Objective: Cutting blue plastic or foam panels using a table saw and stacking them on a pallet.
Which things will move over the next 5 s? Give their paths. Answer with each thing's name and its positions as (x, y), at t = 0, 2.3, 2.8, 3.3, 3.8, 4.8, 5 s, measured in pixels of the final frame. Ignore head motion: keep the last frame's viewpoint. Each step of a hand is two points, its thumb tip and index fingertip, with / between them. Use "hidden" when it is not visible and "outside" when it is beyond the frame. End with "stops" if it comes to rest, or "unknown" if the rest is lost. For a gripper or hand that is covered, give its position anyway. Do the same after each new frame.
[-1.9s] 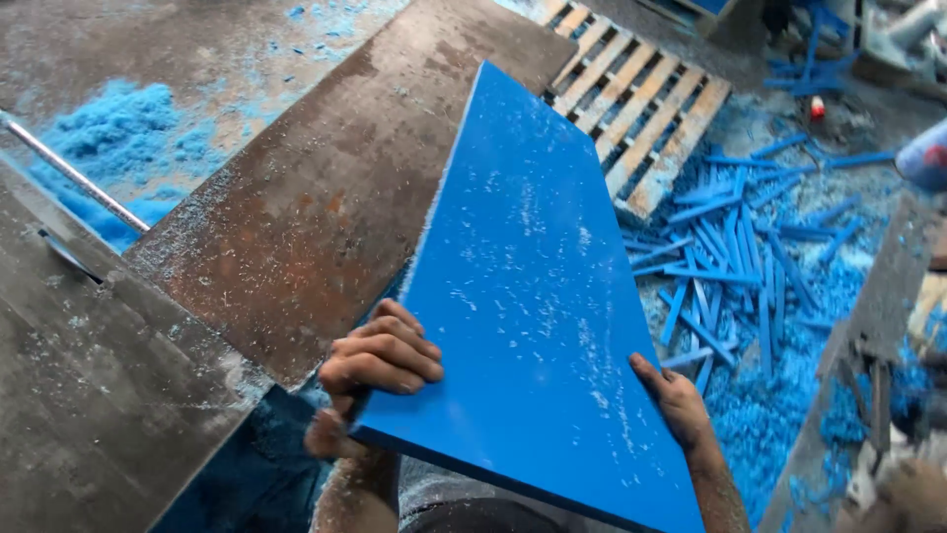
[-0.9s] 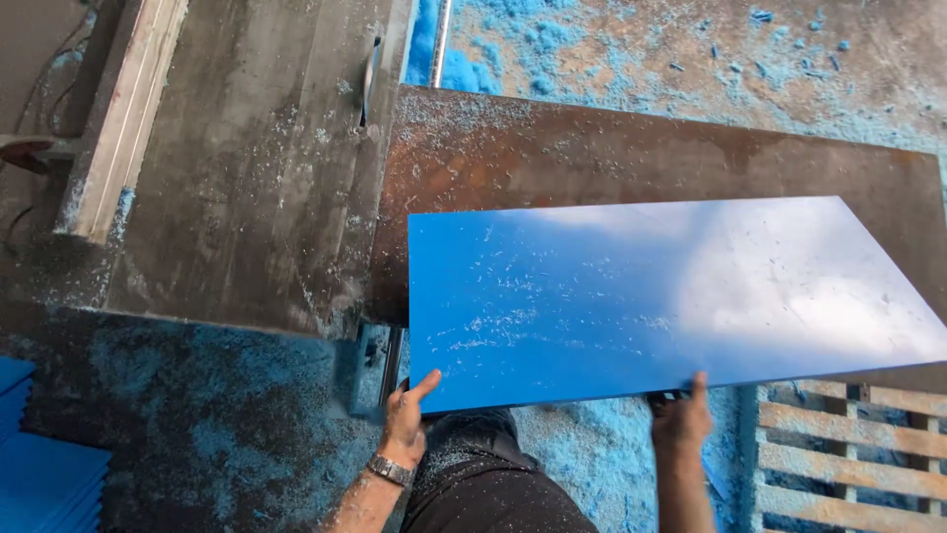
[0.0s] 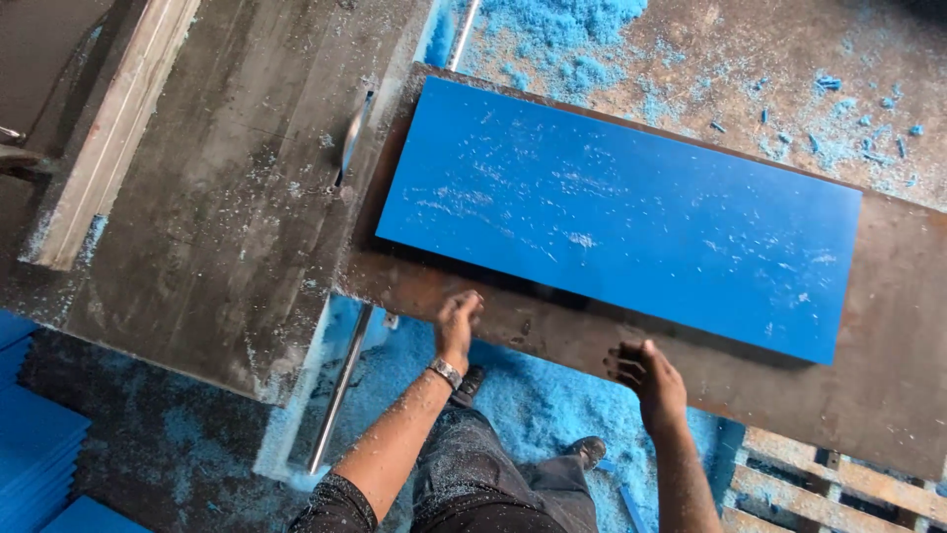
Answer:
long blue plastic panel: (621, 218) (621, 218) (621, 218) (631, 197) (618, 194) (605, 175) (610, 183)
rusty metal sliding table: (681, 274) (715, 248) (725, 266) (714, 259) (681, 246) (646, 198) (654, 207)
left hand: (472, 297)/(475, 297) outside (867, 158)/(851, 189) (803, 200)/(818, 240) (702, 161)/(711, 199) (631, 114)/(639, 159) (632, 115)/(644, 155)

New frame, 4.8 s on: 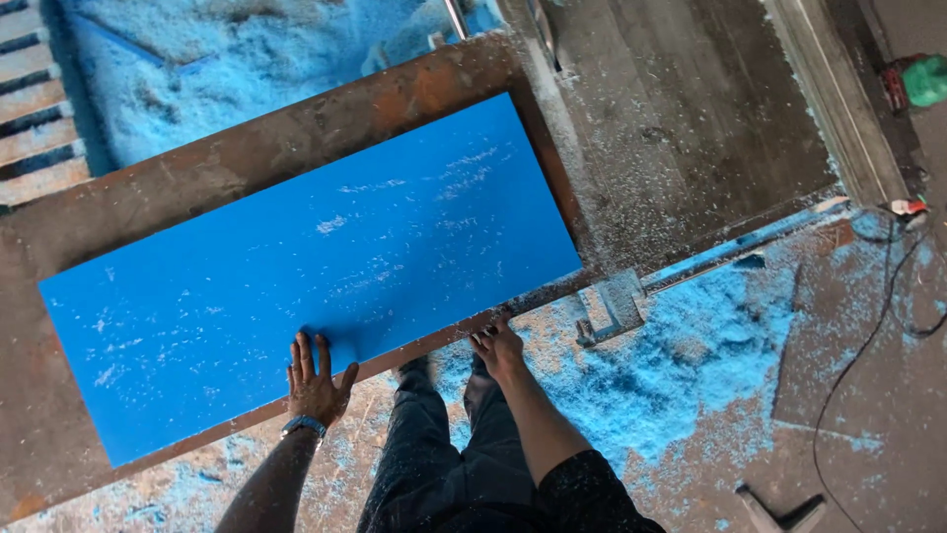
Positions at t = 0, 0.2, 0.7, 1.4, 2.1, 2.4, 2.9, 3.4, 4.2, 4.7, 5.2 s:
long blue plastic panel: (326, 281) (317, 282) (265, 286) (337, 292) (317, 295) (321, 290) (314, 261) (328, 267) (353, 269) (334, 279) (322, 289)
rusty metal sliding table: (266, 281) (256, 277) (155, 379) stops
left hand: (356, 366)/(317, 332) (354, 367)/(315, 339) (198, 297)/(234, 264) (116, 351)/(84, 373) (104, 350)/(82, 373) (102, 357)/(70, 381) (341, 330)/(291, 295) (315, 340)/(298, 313) (132, 361)/(85, 365) (100, 349)/(82, 367) (108, 364)/(83, 371)
right hand: (505, 316)/(488, 318) (503, 323)/(492, 336) (233, 293)/(224, 269) (432, 333)/(435, 360) (432, 329)/(437, 346) (436, 344)/(448, 368) (528, 131)/(541, 142) (565, 220)/(577, 254) (421, 328)/(426, 357) (424, 325)/(435, 361) (472, 307)/(475, 329)

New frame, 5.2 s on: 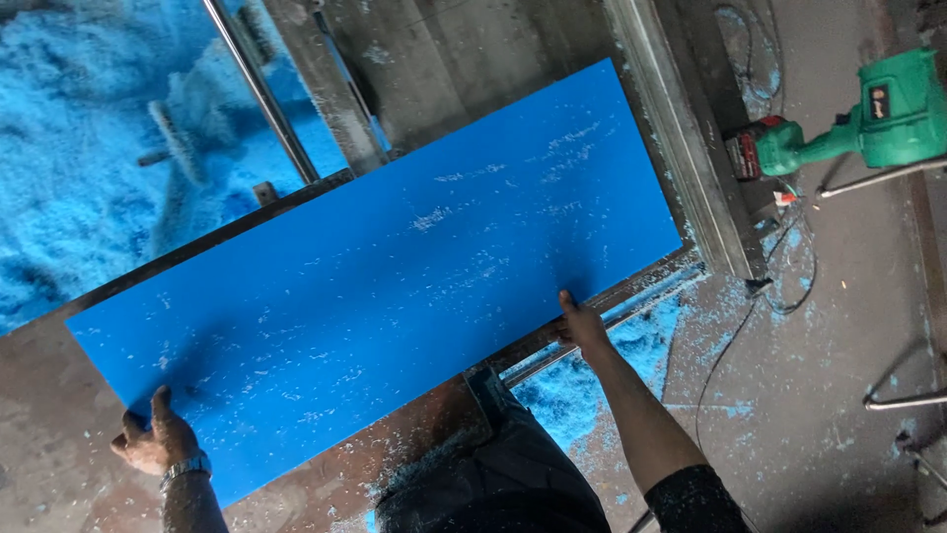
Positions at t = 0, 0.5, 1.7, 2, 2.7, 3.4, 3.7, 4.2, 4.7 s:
long blue plastic panel: (397, 284) (394, 277) (407, 276) (406, 284) (404, 277) stops
rusty metal sliding table: (192, 407) (192, 407) (192, 407) (192, 407) (192, 407) (118, 459) (119, 458) (117, 451) (151, 432)
left hand: (165, 396)/(132, 407) (168, 388)/(144, 403) (356, 436)/(295, 395) (361, 423)/(305, 390) (361, 418)/(304, 383) stops
right hand: (564, 290)/(558, 310) (561, 292)/(558, 307) (535, 337)/(554, 281) (552, 321)/(556, 267) (549, 319)/(561, 260) stops

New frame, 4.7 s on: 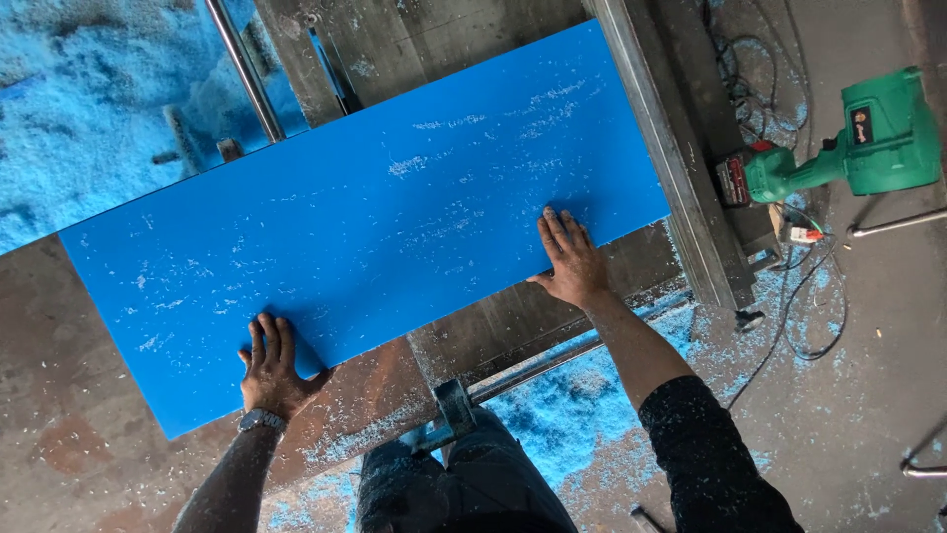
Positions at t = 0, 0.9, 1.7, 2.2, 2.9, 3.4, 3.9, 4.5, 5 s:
cut blue panel half: hidden hidden hidden hidden hidden hidden hidden (546, 113) (535, 54)
rusty metal sliding table: (133, 378) (110, 378) (102, 385) (155, 352) (119, 367) (109, 368) (107, 362) (161, 357) (190, 157)
left hand: (332, 368)/(279, 319) (336, 369)/(280, 320) (336, 368)/(282, 317) (335, 365)/(280, 313) (338, 368)/(279, 316) (337, 367)/(279, 314) (339, 367)/(278, 312) (305, 368)/(240, 319) (333, 363)/(267, 317)
right hand: (530, 279)/(542, 220) (531, 279)/(544, 219) (530, 277)/(544, 219) (532, 275)/(543, 214) (535, 275)/(546, 214) (533, 272)/(546, 212) (530, 271)/(543, 209) (565, 219)/(580, 167) (661, 443)/(678, 429)

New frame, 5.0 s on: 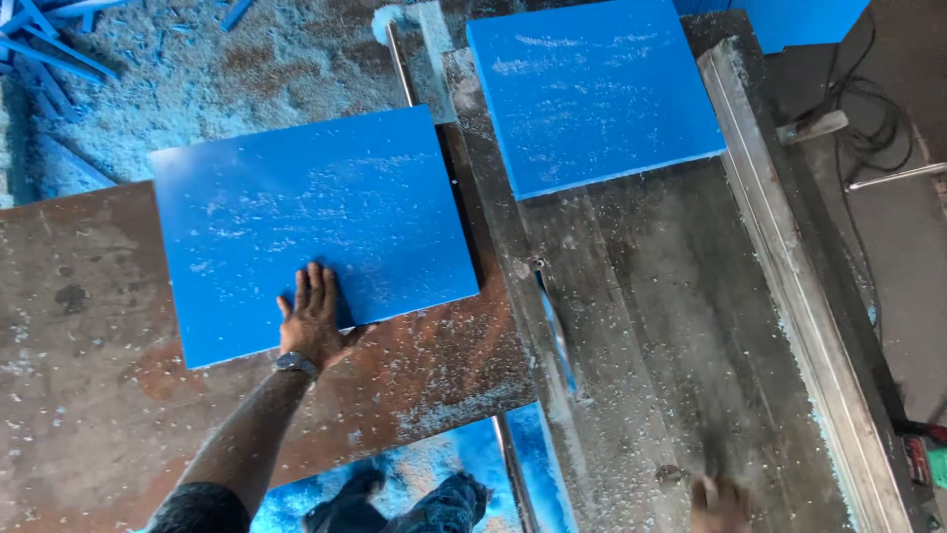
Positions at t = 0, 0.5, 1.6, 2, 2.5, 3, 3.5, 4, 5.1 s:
cut blue panel half: (314, 232) (327, 218) (273, 250) (240, 316) (341, 358) outside outside outside (730, 475)
left hand: (373, 326)/(324, 268) (362, 318)/(328, 265) (72, 221)/(51, 251) (91, 325)/(126, 327) (182, 328)/(197, 335) outside/(539, 524) (592, 528)/(557, 518) (373, 435)/(368, 433) (481, 54)/(462, 48)
right hand: (690, 467)/(706, 456) outside (288, 396)/(319, 409) (297, 413)/(311, 451) outside outside outside outside unknown

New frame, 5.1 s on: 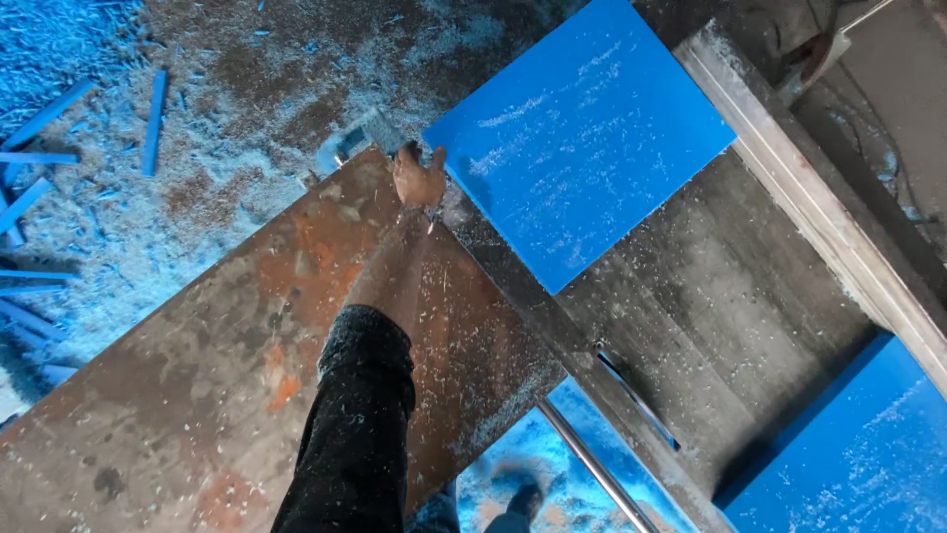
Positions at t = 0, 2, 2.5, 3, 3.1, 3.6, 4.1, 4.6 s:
cut blue panel half: (866, 466) (866, 466) (866, 466) (866, 466) (866, 466) (891, 479) (943, 496) (890, 475)
cut blue panel half: (580, 141) outside outside hidden hidden hidden hidden hidden
left hand: (441, 149)/(417, 145) outside outside outside outside outside outside outside

